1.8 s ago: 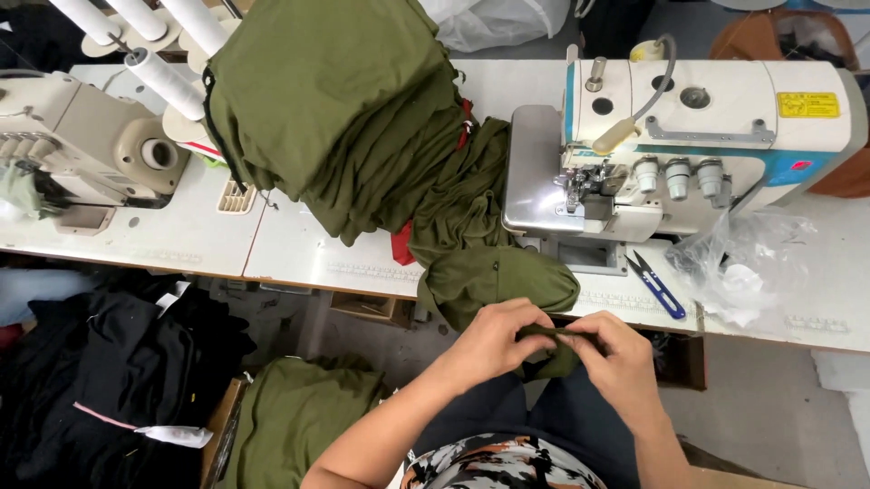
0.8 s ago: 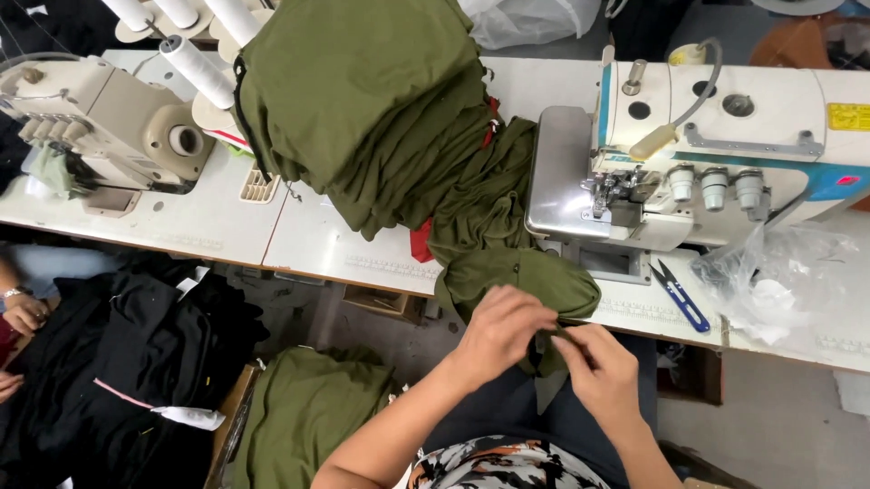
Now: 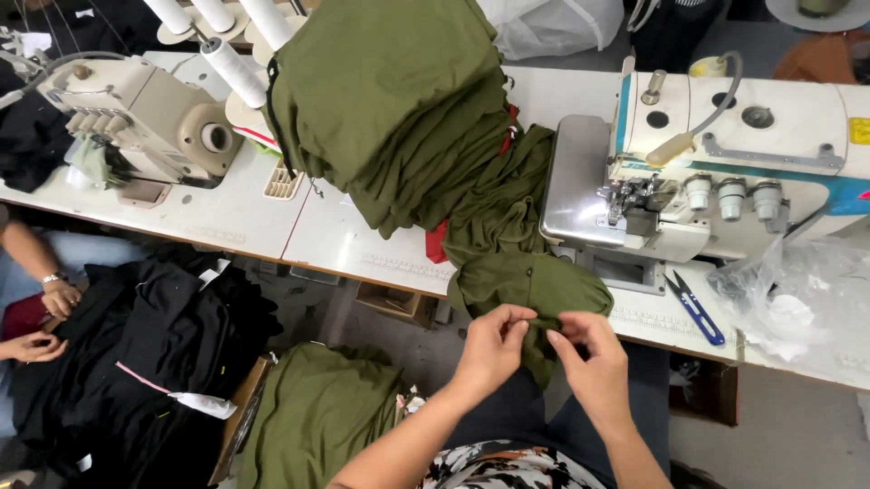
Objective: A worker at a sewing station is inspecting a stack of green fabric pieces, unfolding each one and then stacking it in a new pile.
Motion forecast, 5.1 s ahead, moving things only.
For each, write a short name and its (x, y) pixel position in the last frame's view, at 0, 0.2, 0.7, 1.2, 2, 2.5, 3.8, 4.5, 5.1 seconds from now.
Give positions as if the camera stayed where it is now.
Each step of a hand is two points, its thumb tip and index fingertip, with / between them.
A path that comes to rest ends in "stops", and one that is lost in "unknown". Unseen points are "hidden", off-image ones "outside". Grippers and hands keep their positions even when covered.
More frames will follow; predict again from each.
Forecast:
olive green garment: (514, 265) (515, 265) (506, 236) (503, 227) (514, 217) (516, 213) (511, 218) (512, 214) (521, 202)
left hand: (522, 323)/(534, 318) (524, 316)/(535, 319) (531, 260)/(529, 260) (527, 274)/(525, 274) (569, 271)/(570, 268) (571, 276)/(577, 262) (572, 272)/(584, 262) (562, 263)/(591, 259) (586, 219)/(610, 220)
right hand: (554, 335)/(557, 321) (546, 334)/(543, 336) (540, 267)/(542, 261) (538, 275)/(538, 250) (575, 274)/(572, 261) (577, 274)/(577, 276) (587, 277)/(591, 277) (596, 270)/(598, 269) (630, 243)/(626, 238)

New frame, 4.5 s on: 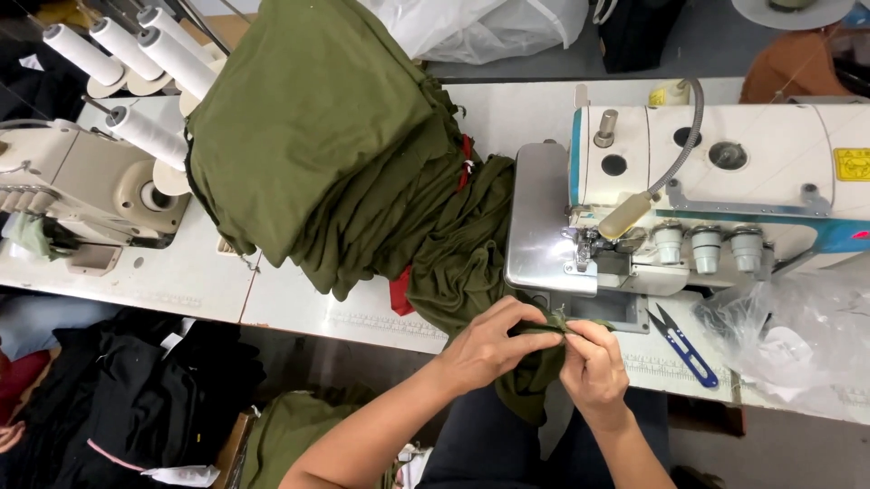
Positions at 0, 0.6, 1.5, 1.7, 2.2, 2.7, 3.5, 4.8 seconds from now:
olive green garment: (469, 278) (478, 262) (479, 256) (480, 261) (475, 266) (462, 287) (468, 307) (517, 310)
left hand: (528, 332)/(557, 335) (550, 280)/(575, 285) (583, 274)/(589, 268) (582, 280)/(586, 272) (574, 290)/(574, 285) (558, 333)/(550, 338) (500, 370)/(508, 373) (578, 232)/(576, 227)
right hand: (567, 334)/(569, 335) (604, 298)/(598, 294) (608, 290)/(607, 287) (605, 285)/(606, 287) (593, 293)/(599, 290) (578, 332)/(582, 334) (550, 365)/(542, 355) (580, 273)/(601, 265)

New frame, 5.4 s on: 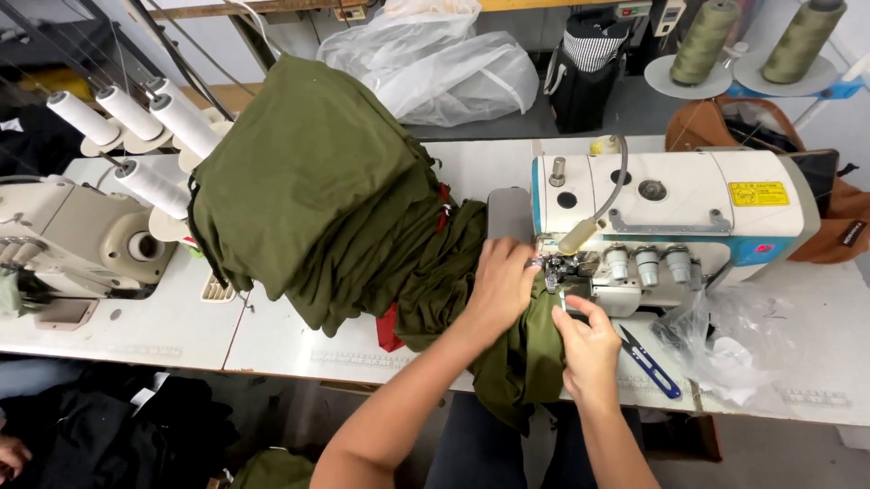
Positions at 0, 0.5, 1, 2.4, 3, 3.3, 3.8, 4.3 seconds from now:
olive green garment: (500, 346) (471, 302) (520, 325) (481, 312) (481, 323) (495, 353) (489, 351) (482, 342)
left hand: (536, 266)/(532, 260) (538, 304)/(543, 298) (525, 311)/(515, 282) (515, 331)/(520, 332) (523, 347)/(523, 338) (509, 305)/(520, 298) (505, 310)/(532, 305) (507, 283)/(525, 275)
right hand: (557, 309)/(569, 298) (552, 317)/(566, 312) (548, 331)/(557, 332) (555, 358)/(548, 349) (554, 353)/(550, 363) (550, 351)/(556, 336) (544, 352)/(534, 346) (546, 330)/(545, 326)

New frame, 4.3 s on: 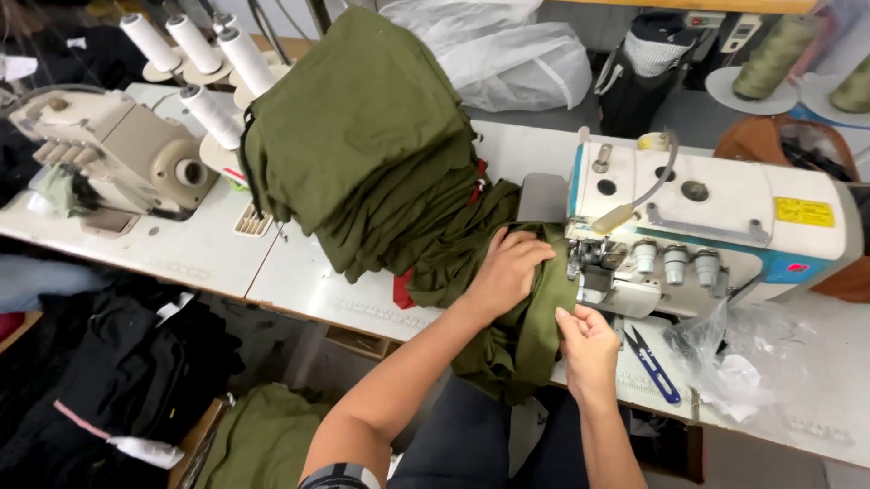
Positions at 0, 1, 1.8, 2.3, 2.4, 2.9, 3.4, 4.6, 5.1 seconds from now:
olive green garment: (496, 312) (490, 307) (497, 311) (500, 294) (501, 297) (506, 306) (509, 314) (513, 313) (517, 302)
left hand: (532, 260)/(551, 256) (418, 411)/(411, 406) (443, 337)/(439, 326) (478, 341)/(464, 333) (466, 321)/(456, 319) (418, 300)/(412, 288) (446, 374)/(451, 375) (447, 372)/(452, 363) unknown
right hand: (562, 311)/(561, 308) (524, 387)/(524, 365) (632, 372)/(633, 374) (497, 342)/(500, 334) (504, 345)/(505, 339) (562, 347)/(568, 353) (567, 347)/(571, 351) (605, 346)/(608, 336) unknown

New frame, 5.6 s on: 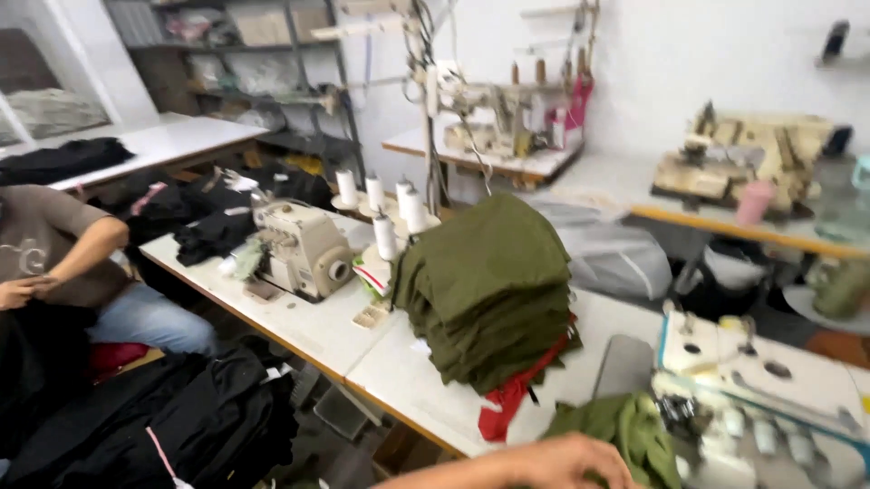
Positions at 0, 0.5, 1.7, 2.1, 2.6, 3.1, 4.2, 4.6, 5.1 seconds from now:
olive green garment: (618, 432) (635, 472) (636, 455) (638, 452) (635, 446) (630, 446) (628, 473) (628, 467) (594, 357)
left hand: (607, 488)/outside outside (637, 487)/(634, 481) (624, 466)/(637, 480) (638, 470)/(644, 476) (638, 473)/(643, 485) outside outside (602, 165)/(579, 181)
right hand: (630, 468)/(630, 459) outside outside outside outside outside outside outside outside

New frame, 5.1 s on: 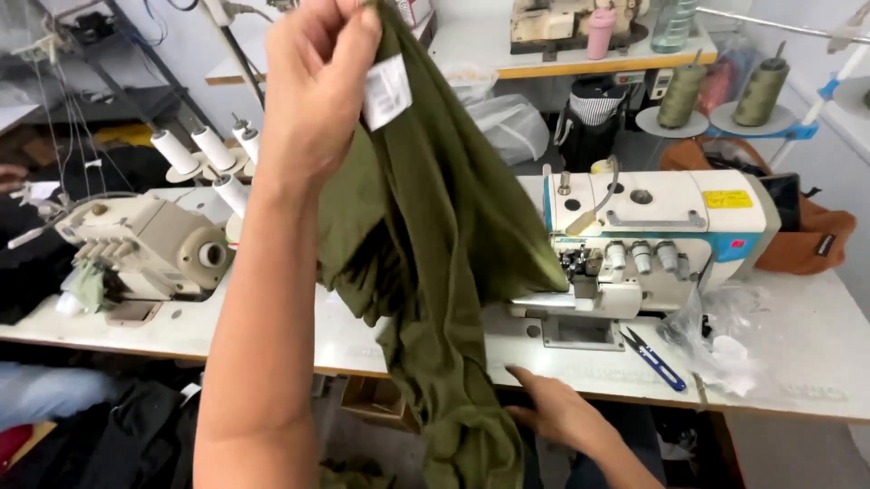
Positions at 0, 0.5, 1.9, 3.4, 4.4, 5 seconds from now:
olive green garment: (442, 258) (429, 219) (381, 266) (365, 288) (506, 337) (512, 313)
left hand: (366, 14)/(343, 48) outside/(334, 5) (223, 115)/(227, 114) (195, 172)/(195, 171) (519, 277)/(529, 272) (520, 240)/(527, 237)
right hand: (503, 404)/(504, 364) (476, 300)/(473, 285) (454, 291)/(452, 278) (449, 261)/(453, 258) (536, 442)/(542, 444) (542, 395)/(542, 395)

